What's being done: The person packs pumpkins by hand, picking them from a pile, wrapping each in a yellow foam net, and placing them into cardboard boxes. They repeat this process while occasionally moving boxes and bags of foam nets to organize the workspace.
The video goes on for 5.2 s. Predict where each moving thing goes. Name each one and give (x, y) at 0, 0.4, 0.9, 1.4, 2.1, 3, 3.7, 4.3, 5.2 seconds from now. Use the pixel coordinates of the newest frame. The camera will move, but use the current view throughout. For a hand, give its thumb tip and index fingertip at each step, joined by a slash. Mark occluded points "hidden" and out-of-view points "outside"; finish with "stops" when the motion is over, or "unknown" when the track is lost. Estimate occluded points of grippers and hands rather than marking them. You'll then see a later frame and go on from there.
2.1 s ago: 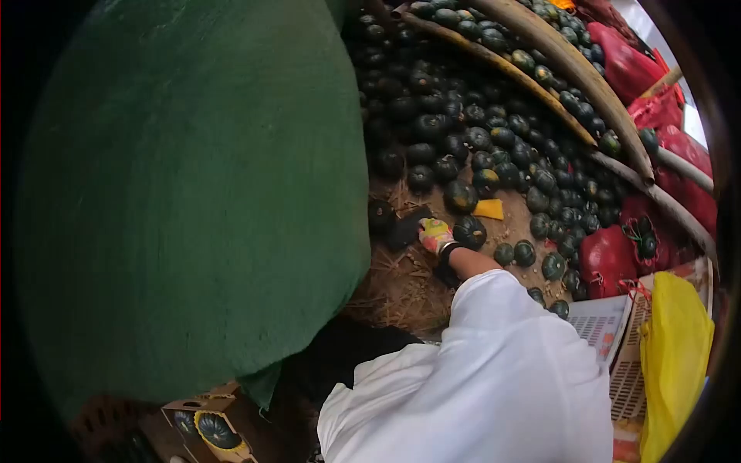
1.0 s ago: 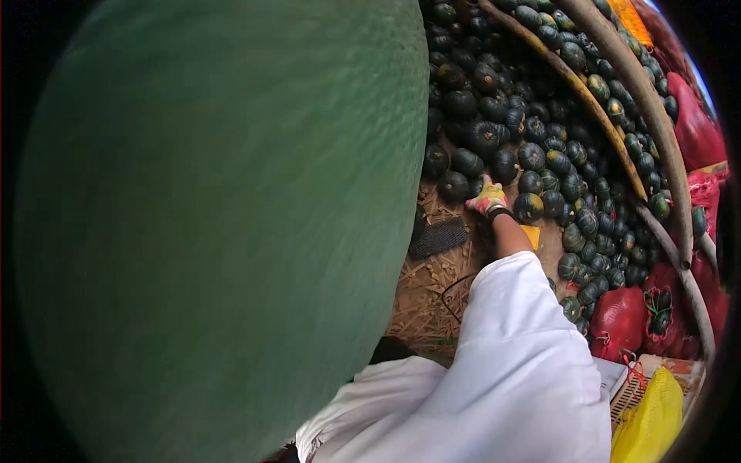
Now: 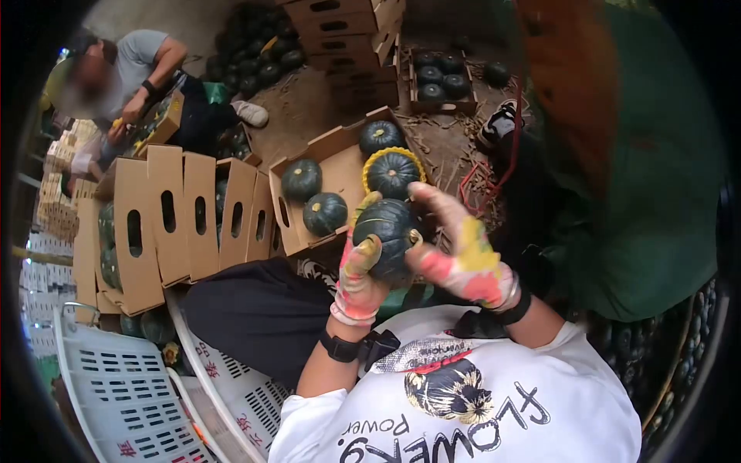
dark green pumpkin: (388, 237) (423, 260) (380, 244) (347, 154) (334, 170) stops
dark green pumpkin: (381, 138) (381, 138) (381, 138) (381, 138) (381, 138) (381, 138) (353, 127) (332, 192) (349, 222)
yellow foam net: hidden hidden hidden hidden (472, 170) (338, 205) (282, 184) (290, 201) (358, 263)
left hand: (365, 243)/(375, 197) (437, 284)/(433, 234) (358, 243)/(392, 216) (360, 168)/(340, 138) (311, 197)/(301, 161) (336, 220)/(333, 201) (306, 204)/(295, 178) (329, 215)/(307, 184) (321, 215)/(342, 203)
right hand: (411, 252)/(416, 197) (446, 202)/(438, 214) (396, 248)/(389, 212) (425, 293)/(432, 275) (480, 165)/(506, 102) (365, 206)/(356, 190) (341, 145)/(345, 106) (327, 187)/(331, 159) (336, 231)/(333, 185)

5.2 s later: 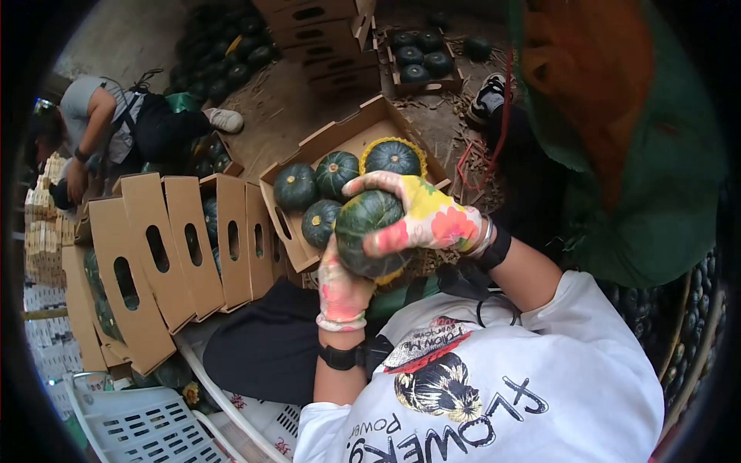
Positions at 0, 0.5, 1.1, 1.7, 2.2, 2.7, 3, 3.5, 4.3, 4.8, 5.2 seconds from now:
dark green pumpkin: (337, 172) (337, 172) (337, 172) (337, 172) (337, 172) (337, 172) (337, 172) (337, 172) (337, 172) (324, 182) (339, 239)
dark green pumpkin: (373, 233) (368, 221) (362, 225) (347, 183) (375, 124) (376, 133) stops
pumpkin in yellow foam net: (393, 161) (393, 161) (393, 161) (393, 161) (399, 177) stops
yellow foam net: (388, 275) (331, 216) (359, 220) (366, 178) (382, 121) (383, 131) (380, 132) stops
yellow foam net: hidden hidden hidden hidden hidden hidden hidden (418, 184) (339, 225) (281, 229) (299, 221)
left hand: (336, 228)/(356, 209) (387, 239)/(352, 199) (360, 239)/(332, 206) (380, 202)/(347, 146) (398, 137)/(373, 106) (384, 133)/(377, 114) (370, 131)/(364, 119) (406, 225)/(385, 159) (321, 237)/(301, 216) (282, 228)/(266, 212) (318, 251)/(302, 215)
right hand: (371, 251)/(351, 195) (371, 204)/(366, 188) (379, 183)/(377, 185) (389, 146)/(367, 152) (397, 188)/(398, 161) (410, 171)/(395, 154) (563, 61)/(557, 41) (443, 216)/(431, 200) (368, 206)/(353, 192) (339, 204)/(313, 170) (331, 187)/(322, 199)

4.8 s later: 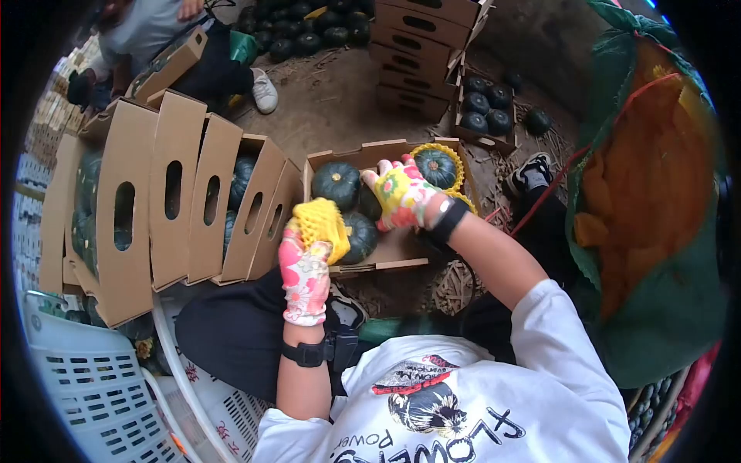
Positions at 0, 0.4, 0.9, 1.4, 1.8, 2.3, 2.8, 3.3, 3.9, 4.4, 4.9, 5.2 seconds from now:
dark green pumpkin: (375, 197) (387, 267) (383, 253) (381, 178) (393, 199) (386, 203) stops
dark green pumpkin: (357, 237) (357, 237) (357, 237) (357, 237) (357, 237) (357, 237) (357, 237) (357, 237) (357, 237) (332, 245) (356, 287) (335, 272)
yellow foam net: (321, 228) (353, 234) (383, 250) (400, 174) (401, 199) (387, 205) stops
yellow foam net: hidden hidden hidden hidden hidden hidden (416, 315) (393, 349) (369, 271) (283, 262) (325, 254) (336, 272)
left hand: (328, 229)/(315, 205) (372, 274)/(362, 230) (380, 259)/(357, 222) (404, 203)/(388, 154) (409, 223)/(404, 178) (374, 222)/(357, 192) (417, 317)/(401, 259) (401, 314)/(402, 298) (348, 281)/(336, 261) (283, 276)/(271, 247) (302, 291)/(322, 260) (344, 291)/(311, 251)
right hand: (381, 224)/(369, 180) (401, 215)/(384, 220) (423, 210)/(390, 209) (413, 190)/(402, 170) (417, 192)/(411, 166) (606, 234)/(609, 219) (437, 304)/(429, 249) (412, 331)/(396, 311) (400, 270)/(393, 253) (315, 261)/(315, 223) (355, 249)/(339, 250) (360, 245)/(352, 238)

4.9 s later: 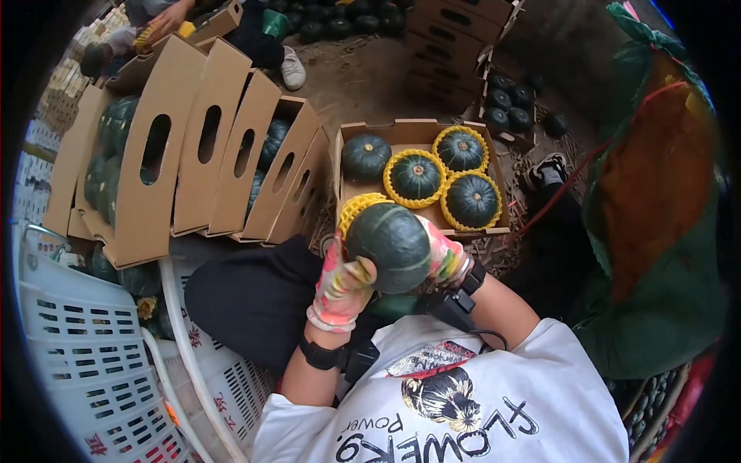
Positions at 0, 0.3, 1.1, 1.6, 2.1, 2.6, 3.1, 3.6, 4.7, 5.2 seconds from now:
dark green pumpkin: (388, 247) (368, 229) (364, 198) (373, 204) (376, 205) (369, 205) stops
dark green pumpkin: (366, 157) (366, 157) (366, 157) (366, 157) (366, 157) (366, 157) (366, 157) (366, 157) (361, 184) (383, 222)
yellow foam net: (360, 211) (371, 229) (378, 195) (389, 203) (389, 205) (371, 207) stops
yellow foam net: hidden hidden hidden hidden hidden (614, 212) (435, 274) (460, 238) (308, 183) (349, 183)
left hand: (337, 242)/(357, 216) (381, 244)/(350, 203) (387, 218)/(375, 179) (400, 223)/(379, 178) (395, 225)/(378, 185) (420, 225)/(408, 190) (448, 266)/(448, 215) (437, 268)/(429, 235) (367, 208)/(326, 162) (360, 230)/(359, 183)
right hand: (395, 204)/(377, 205) (400, 201)/(391, 196) (406, 199)/(393, 175) (452, 209)/(457, 174) (503, 210)/(508, 175) (610, 224)/(630, 200) (457, 269)/(456, 234) (465, 208)/(450, 198) (379, 147)/(375, 143) (403, 170)/(381, 174)

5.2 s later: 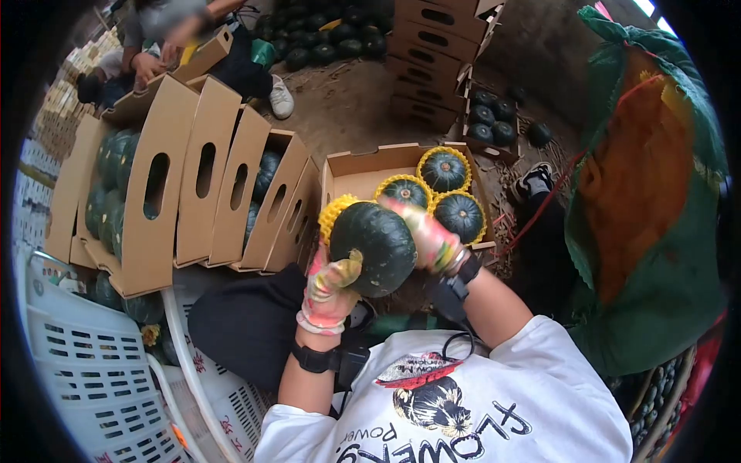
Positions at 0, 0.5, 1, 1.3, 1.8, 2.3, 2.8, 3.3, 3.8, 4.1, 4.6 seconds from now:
dark green pumpkin: (372, 248) (371, 246) (345, 153) (354, 171) (360, 178) stops
yellow foam net: (337, 214) (370, 247) (352, 159) (356, 176) (345, 181) stops
yellow foam net: hidden hidden hidden hidden hidden hidden (430, 322) (457, 268) (409, 226) (418, 235) (416, 235)
yellow foam net: hidden hidden hidden hidden hidden hidden (588, 251) (588, 251) (588, 251) (588, 251) (563, 265)
left hand: (349, 257)/(347, 213) (374, 249)/(351, 212) (370, 166)/(352, 130) (369, 194)/(366, 149) (366, 200)/(369, 176) (388, 223)/(388, 193) (452, 296)/(455, 270) (443, 284)/(442, 256) (410, 228)/(401, 200) (407, 242)/(409, 224) (405, 226)/(399, 211)
right hand: (387, 198)/(367, 203) (398, 217)/(372, 204) (352, 207)/(365, 204) (356, 232)/(356, 211) (456, 226)/(449, 192) (607, 222)/(614, 208) (459, 311)/(446, 289) (476, 256)/(460, 242) (427, 235)/(427, 208) (440, 246)/(426, 227) (574, 252)/(581, 239)

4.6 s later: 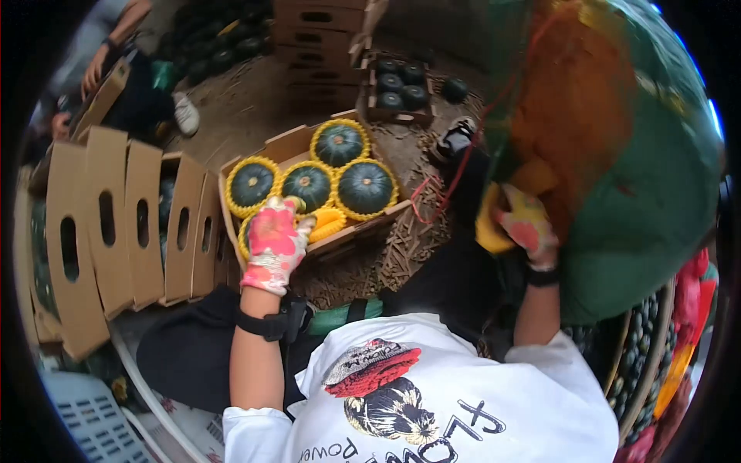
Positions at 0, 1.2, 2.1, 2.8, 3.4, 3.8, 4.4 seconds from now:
dark green pumpkin: (307, 186) (307, 186) (307, 186) (308, 194) (312, 185) (316, 186) (247, 169)
dark green pumpkin: (339, 144) (339, 144) hidden (340, 146) (357, 143) (363, 151) (304, 134)
dark green pumpkin: (267, 234) (267, 234) (267, 234) (270, 241) (263, 220) (265, 216) (205, 193)
dark green pumpkin: (252, 184) (252, 184) hidden (253, 187) (261, 163) (266, 161) (213, 137)
pumpkin in yellow foam net: (365, 188) (365, 188) (365, 188) (367, 192) (374, 200) (372, 209) (298, 199)
yellow foam net: (339, 144) (339, 144) (339, 144) (340, 148) (359, 145) (365, 151) (307, 133)
yellow foam net: (307, 186) (307, 186) (307, 186) (308, 193) (312, 184) (316, 186) (247, 169)
yellow foam net: (245, 237) (245, 237) (245, 237) (270, 241) (263, 222) (265, 217) (205, 194)
yellow foam net: (252, 185) (252, 185) (252, 185) (253, 192) (263, 168) (269, 162) (208, 138)
yellow foam net: (325, 223) (325, 223) (325, 223) (326, 229) (321, 227) (319, 230) (245, 215)
yellow foam net: (494, 220) (290, 178) (276, 140) (289, 151) (301, 134) (306, 139) (259, 120)
open cardboard box: (310, 191) (310, 191) (310, 191) (311, 195) (315, 188) (318, 189) (260, 167)
left hand: (304, 219)/(294, 206) (295, 176)/(290, 153) (278, 158)/(279, 150) (253, 244)/(265, 237) (239, 220)/(249, 209) (244, 217)/(251, 206) (298, 225)/(302, 213)
right hand: (505, 204)/(511, 188) (318, 194)/(309, 158) (289, 150)/(284, 139) (386, 185)/(385, 186) (382, 209)/(379, 204) (374, 198)/(372, 193) (336, 185)/(332, 176)

